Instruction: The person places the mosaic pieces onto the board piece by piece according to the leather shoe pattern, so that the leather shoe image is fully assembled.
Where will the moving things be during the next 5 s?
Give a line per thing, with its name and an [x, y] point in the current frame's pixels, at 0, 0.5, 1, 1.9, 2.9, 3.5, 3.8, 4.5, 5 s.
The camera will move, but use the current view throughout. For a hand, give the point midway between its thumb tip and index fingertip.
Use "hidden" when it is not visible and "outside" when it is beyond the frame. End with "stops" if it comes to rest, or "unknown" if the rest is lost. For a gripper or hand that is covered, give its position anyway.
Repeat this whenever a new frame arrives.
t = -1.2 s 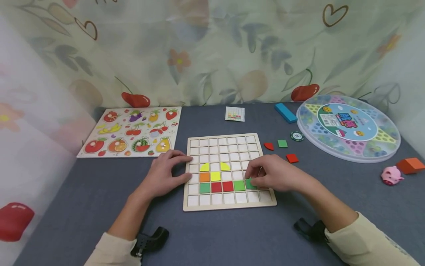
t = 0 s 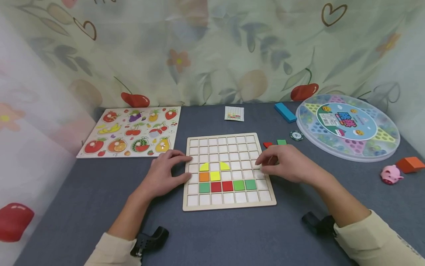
green square tile: [282, 142] [282, 143] [282, 145] [270, 144] [226, 174] stops
right hand: [257, 167] [278, 145] [278, 145] [264, 143] [226, 171] [227, 170] [235, 163] [269, 153] [285, 157]

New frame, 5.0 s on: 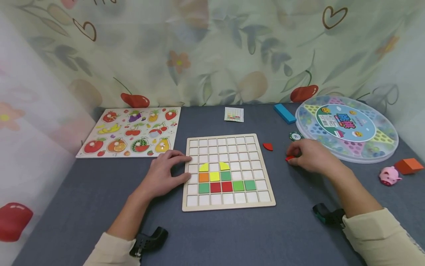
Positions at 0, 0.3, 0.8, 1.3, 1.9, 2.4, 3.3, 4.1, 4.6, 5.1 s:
red square tile: [290, 158] [290, 158] [269, 159] [240, 174] [236, 176] stops
red quarter-circle tile: [268, 146] [268, 146] [268, 146] [268, 146] [268, 146] [268, 146] [264, 148] [267, 146] [251, 157] [243, 169]
right hand: [285, 158] [285, 158] [265, 158] [238, 169] [235, 172] [252, 152] [265, 149] [260, 146] [248, 155] [244, 166]

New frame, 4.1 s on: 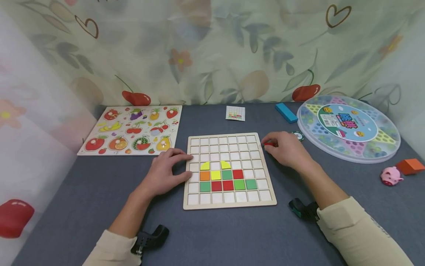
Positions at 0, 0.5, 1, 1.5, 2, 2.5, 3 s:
red quarter-circle tile: [269, 145] [253, 156] [245, 168] [246, 173] stops
right hand: [262, 146] [250, 154] [246, 166] [244, 171] stops

